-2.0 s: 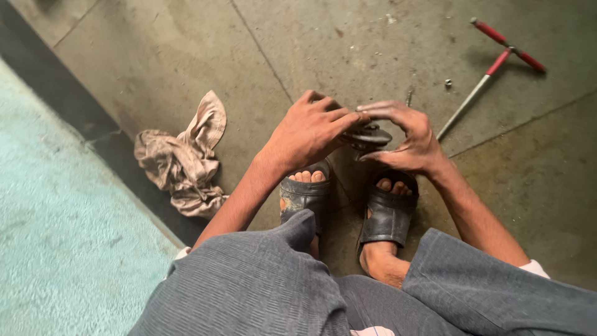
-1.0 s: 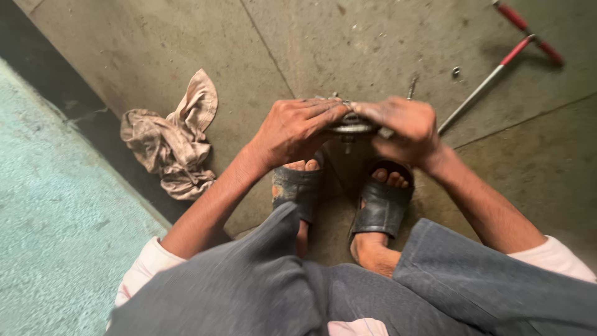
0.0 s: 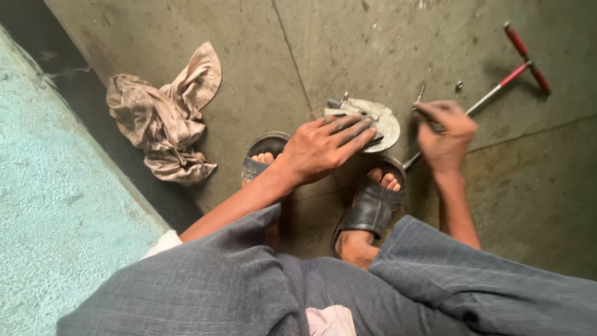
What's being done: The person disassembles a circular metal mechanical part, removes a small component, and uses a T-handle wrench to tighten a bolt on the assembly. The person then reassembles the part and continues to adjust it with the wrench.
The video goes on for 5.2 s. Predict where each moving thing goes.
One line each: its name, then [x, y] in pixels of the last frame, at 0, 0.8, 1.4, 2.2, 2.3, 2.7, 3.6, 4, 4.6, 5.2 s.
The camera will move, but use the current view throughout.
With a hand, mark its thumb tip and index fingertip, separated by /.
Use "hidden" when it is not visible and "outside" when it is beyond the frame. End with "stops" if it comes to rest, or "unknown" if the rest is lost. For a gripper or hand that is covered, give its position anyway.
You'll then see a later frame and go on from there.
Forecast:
round metal brake plate with lever: [366, 125] [367, 127] [363, 124] [362, 126] [361, 124] [358, 122] [352, 112] [345, 109] [346, 109] [352, 113]
steel bolt: [419, 97] [392, 155] [378, 159] [375, 157] [375, 152] [372, 154] [361, 140] [358, 139] [357, 136] [372, 141]
left hand: [348, 145]/[370, 127] [352, 151]/[372, 133] [351, 148]/[370, 132] [357, 169]/[370, 124] [361, 158]/[368, 128] [359, 157]/[369, 123] [351, 155]/[363, 122] [346, 148]/[363, 109] [343, 152]/[362, 107] [359, 156]/[367, 119]
right hand: [418, 117]/[420, 104] [401, 167]/[403, 157] [388, 170]/[392, 162] [383, 168]/[386, 159] [386, 165]/[385, 156] [384, 164]/[383, 154] [378, 155]/[379, 144] [377, 152]/[381, 145] [376, 161]/[368, 151] [387, 158]/[388, 151]

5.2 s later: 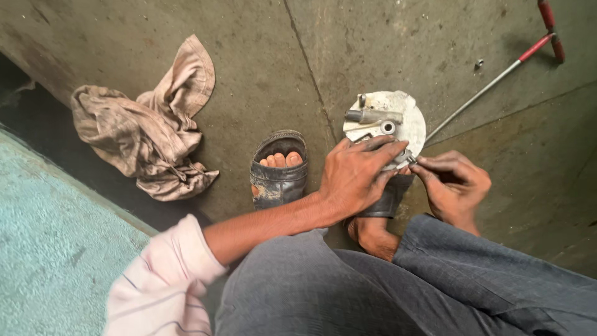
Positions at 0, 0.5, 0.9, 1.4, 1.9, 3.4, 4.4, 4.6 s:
round metal brake plate with lever: [385, 126] [392, 133] [402, 139] [403, 136] [406, 135] [399, 105] stops
steel bolt: [411, 160] [413, 159] [409, 164] [407, 172] [406, 167] [379, 132] [381, 126] [382, 125]
small steel nut: [479, 63] [479, 63] [479, 63] [479, 63] [479, 63] [441, 119] [389, 132] [389, 130]
left hand: [395, 173]/[407, 138] [395, 175]/[410, 129] [399, 176]/[429, 140] [413, 188]/[428, 140] [414, 175]/[413, 149] [369, 142]/[385, 117] [379, 141]/[384, 116] [376, 141]/[385, 115]
right hand: [416, 167]/[420, 163] [415, 163]/[415, 158] [414, 168]/[417, 153] [408, 177]/[406, 150] [408, 168]/[410, 152] [449, 117]/[454, 111] [397, 133]/[397, 126] [396, 134]/[396, 126]

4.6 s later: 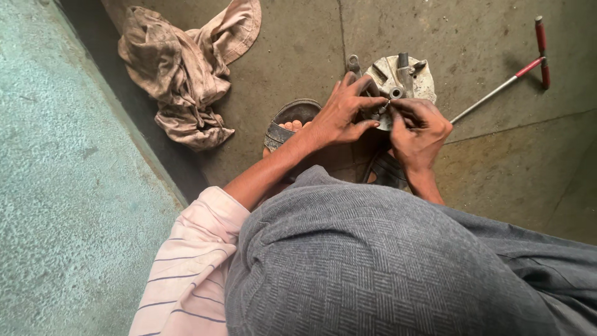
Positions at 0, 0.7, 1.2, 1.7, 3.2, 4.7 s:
round metal brake plate with lever: [399, 89] [401, 99] [402, 95] [395, 92] [397, 99] [408, 103]
steel bolt: [382, 110] hidden hidden hidden hidden [395, 114]
small steel nut: [389, 102] hidden hidden hidden hidden [404, 89]
left hand: [374, 128]/[386, 99] [376, 120]/[396, 101] [378, 125]/[392, 102] [381, 119]/[394, 104] [373, 130]/[368, 118] [376, 106]/[396, 96]
right hand: [395, 110]/[396, 100] [402, 115]/[396, 104] [405, 117]/[398, 105] [406, 116]/[389, 105] [395, 117]/[396, 111] [417, 97]/[415, 89]

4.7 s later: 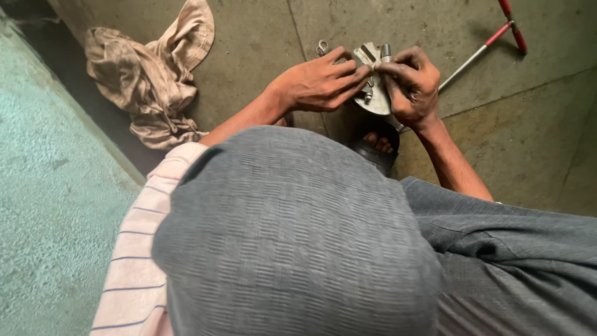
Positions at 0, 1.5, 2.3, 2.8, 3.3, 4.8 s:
round metal brake plate with lever: [378, 78] [379, 81] [380, 84] [376, 76] [380, 78] [395, 83]
left hand: [348, 89]/[365, 74] [372, 103]/[365, 80] [378, 106]/[366, 85] [378, 105]/[363, 79] [379, 108]/[367, 82] [381, 80]/[361, 78]
right hand: [384, 71]/[379, 62] [381, 84]/[367, 80] [381, 79]/[375, 76] [380, 92]/[364, 82] [389, 85]/[384, 73] [376, 110]/[400, 86]

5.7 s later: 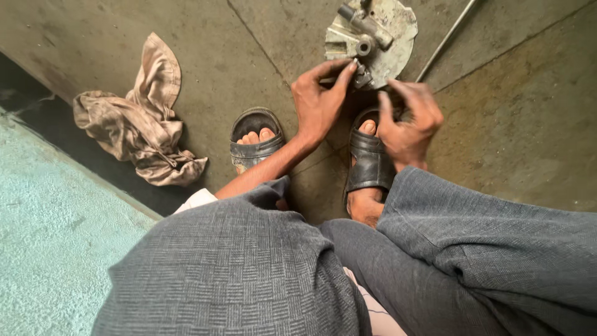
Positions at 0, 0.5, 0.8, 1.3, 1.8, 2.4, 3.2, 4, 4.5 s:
round metal brake plate with lever: [371, 41] [367, 38] [364, 36] [364, 35] [362, 33] [367, 32] [366, 39] [369, 39] [369, 42]
steel bolt: [365, 74] [371, 70] [372, 69] [371, 64] [371, 62] [372, 58] [375, 66] [370, 68] [378, 72]
left hand: [351, 66]/[348, 57] [351, 57]/[342, 60] [349, 58]/[336, 62] [346, 61]/[335, 67] [345, 54]/[330, 66] [344, 62]/[334, 69] [344, 62]/[333, 73] [349, 64]/[334, 78] [351, 65]/[332, 73]
right hand: [384, 93]/[391, 78] [375, 76]/[382, 69] [381, 76]/[383, 62] [376, 71]/[378, 62] [375, 72]/[378, 62] [383, 66]/[384, 56] [382, 71]/[388, 61] [379, 62]/[387, 74] [383, 77]/[390, 73]

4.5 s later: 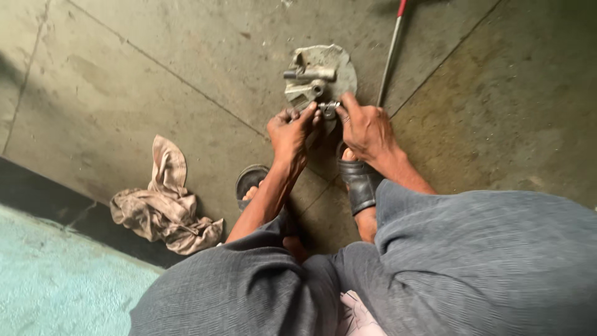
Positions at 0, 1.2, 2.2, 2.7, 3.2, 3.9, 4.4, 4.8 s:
round metal brake plate with lever: [321, 82] [326, 86] [325, 80] [323, 79] [325, 85] [329, 78] [332, 84] [343, 89]
steel bolt: [334, 105] [338, 107] [331, 106] [332, 108] [334, 112] [336, 110] [338, 109] [348, 111]
left hand: [312, 104]/[298, 116] [315, 108]/[302, 123] [315, 103]/[307, 119] [317, 102]/[310, 115] [320, 116]/[317, 112] [340, 128]/[324, 109] [335, 130]/[323, 105] [320, 125]/[336, 105]
right hand: [340, 108]/[344, 103] [340, 108]/[348, 108] [338, 100]/[344, 107] [331, 99]/[342, 108] [341, 113]/[346, 110] [347, 106]/[351, 107] [345, 103]/[349, 114] [354, 111]/[360, 115]

